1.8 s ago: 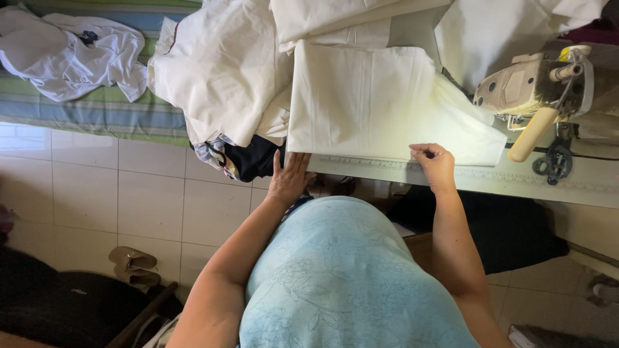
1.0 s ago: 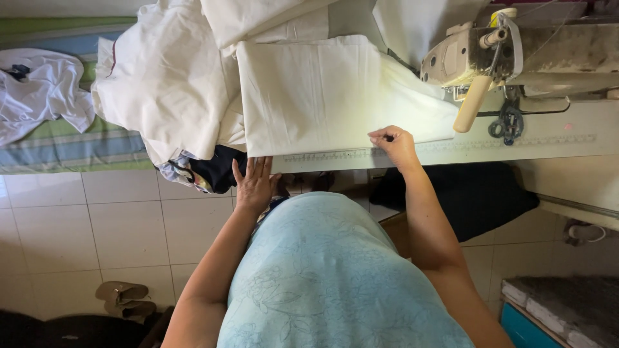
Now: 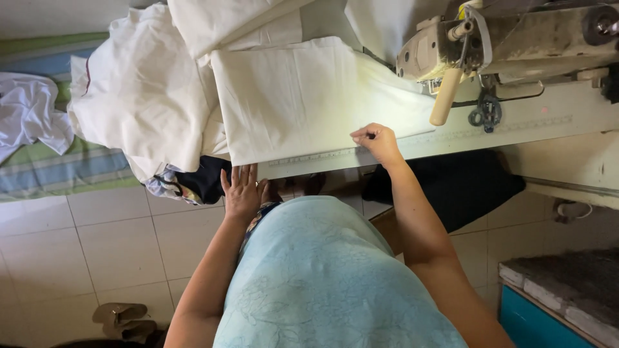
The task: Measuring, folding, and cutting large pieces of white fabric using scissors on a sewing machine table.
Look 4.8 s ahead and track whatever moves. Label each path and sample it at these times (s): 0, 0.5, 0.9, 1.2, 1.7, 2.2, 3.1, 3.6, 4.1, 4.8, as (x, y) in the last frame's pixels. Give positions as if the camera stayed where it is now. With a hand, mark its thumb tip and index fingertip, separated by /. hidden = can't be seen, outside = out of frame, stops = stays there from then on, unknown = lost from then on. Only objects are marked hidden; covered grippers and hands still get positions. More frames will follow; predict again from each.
folded white fabric panel: (298, 99) (306, 110) (304, 132) (312, 124) (317, 126) (316, 128) (311, 119) (299, 119) stops
large tailor's scissors: (486, 106) (486, 106) (486, 106) (486, 106) (486, 106) (486, 106) (485, 101) (454, 162) (379, 211) (355, 205)
left hand: (268, 181)/(254, 160) (281, 130)/(275, 106) (266, 150)/(262, 127) (273, 143)/(268, 119) (237, 130)/(222, 135) (233, 126)/(224, 127) (311, 131)/(311, 107) (313, 135)/(320, 113) (341, 155)/(346, 131) (336, 155)/(339, 128)
right hand: (351, 140)/(351, 134) (354, 153)/(352, 149) (318, 103)/(317, 84) (335, 122)/(337, 99) (369, 126)/(373, 107) (370, 126)/(375, 106) (475, 124)/(484, 116) (443, 177)/(442, 188) (381, 244)/(377, 244) (352, 236)/(355, 232)

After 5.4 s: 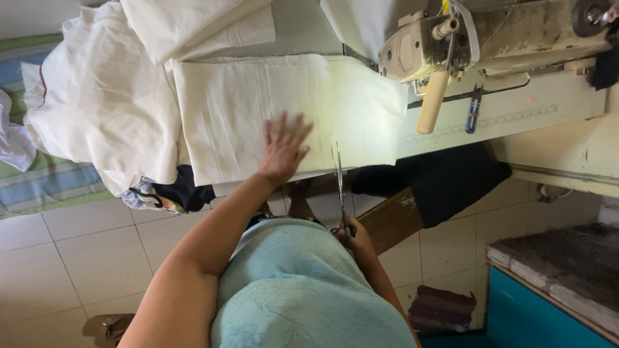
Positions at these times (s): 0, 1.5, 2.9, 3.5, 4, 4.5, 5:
folded white fabric panel: (279, 118) (279, 118) (275, 124) (267, 121) (265, 127) (265, 127) (292, 95)
large tailor's scissors: (341, 195) (339, 189) (327, 152) (328, 117) (394, 190) (409, 207) (383, 195)
left hand: (306, 146)/(309, 123) (303, 144)/(302, 120) (306, 155)/(302, 126) (305, 157)/(303, 127) (363, 134)/(366, 123) unknown
right hand: (337, 228)/(340, 231) (334, 228)/(339, 229) (323, 174)/(332, 186) (325, 137)/(334, 153) (376, 216)/(384, 225) (385, 230)/(389, 235) (374, 232)/(380, 232)

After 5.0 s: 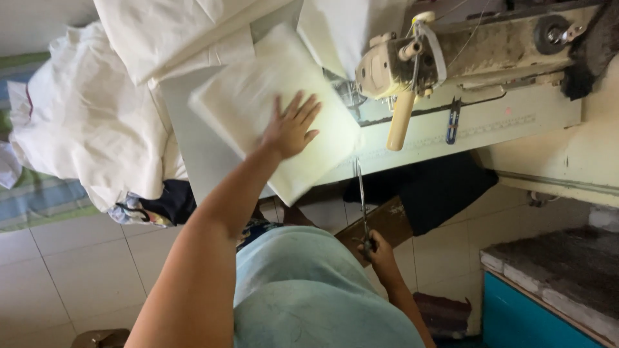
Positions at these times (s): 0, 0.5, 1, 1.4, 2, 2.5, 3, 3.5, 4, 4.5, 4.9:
folded white fabric panel: (276, 111) (288, 109) (284, 115) (284, 115) (284, 115) (284, 115) (282, 119) (282, 120) (281, 131) (283, 140) (286, 143)
large tailor's scissors: (364, 209) (340, 210) (337, 204) (334, 208) (335, 214) (331, 205) (327, 195) (324, 183) (321, 180) (316, 176) (317, 185)
left hand: (316, 131)/(317, 105) (290, 140)/(283, 114) (300, 151)/(295, 127) (302, 152)/(295, 127) (306, 159)/(299, 131) (314, 184)/(301, 141) (313, 189)/(299, 144) (313, 188)/(297, 144) (294, 161)/(285, 135) (298, 173)/(285, 142) (293, 133)/(286, 122)
right hand: (358, 246)/(364, 245) (337, 246)/(345, 246) (333, 240)/(340, 242) (331, 242)/(338, 244) (331, 249)/(342, 252) (324, 241)/(335, 243) (320, 229)/(331, 233) (316, 213)/(329, 220) (316, 209)/(325, 219) (311, 202)/(319, 213) (310, 213)/(322, 221)

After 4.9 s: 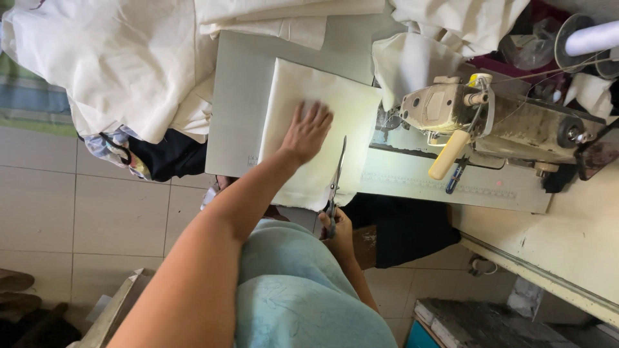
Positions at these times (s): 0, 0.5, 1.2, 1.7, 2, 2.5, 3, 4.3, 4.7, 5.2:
folded white fabric panel: (315, 138) (312, 142) (311, 143) (302, 145) (298, 150) (307, 138) (308, 116) (307, 120) (304, 126) (303, 132)
large tailor's scissors: (334, 188) (334, 180) (335, 177) (336, 169) (337, 165) (368, 219) (363, 235) (351, 201) (356, 194) (358, 186)
left hand: (330, 131)/(328, 119) (337, 140)/(336, 105) (332, 156)/(331, 120) (327, 161)/(328, 129) (324, 168)/(326, 137) (337, 151)/(349, 126) (297, 101)/(293, 90) (310, 146)/(319, 124) (308, 158)/(317, 131) (307, 165)/(317, 138)
right hand: (318, 211)/(326, 222) (319, 201)/(325, 214) (321, 196)/(323, 208) (323, 187)/(323, 202) (322, 183)/(324, 197) (346, 229)/(348, 240) (341, 246)/(348, 259) (364, 236)/(340, 233) (370, 226)/(340, 224) (374, 215)/(344, 212)

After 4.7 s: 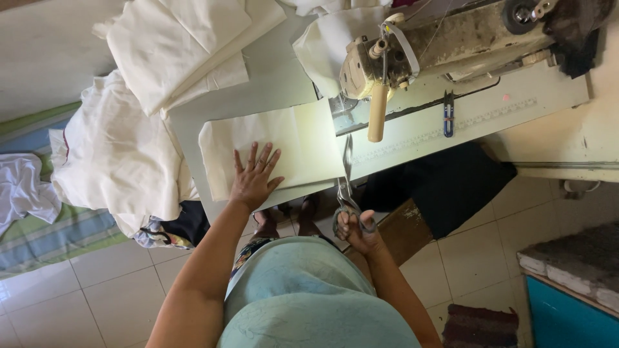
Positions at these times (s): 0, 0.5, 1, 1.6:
folded white fabric panel: (271, 152) (272, 158) (277, 167) (278, 167)
large tailor's scissors: (346, 188) (342, 180) (346, 173) (347, 172)
left hand: (283, 178)/(279, 151) (285, 185)/(282, 157) (287, 196)/(286, 167) (286, 195)/(287, 168)
right hand: (372, 211)/(346, 222) (370, 200)/(342, 209) (369, 191)/(342, 202) (370, 193)/(342, 204)

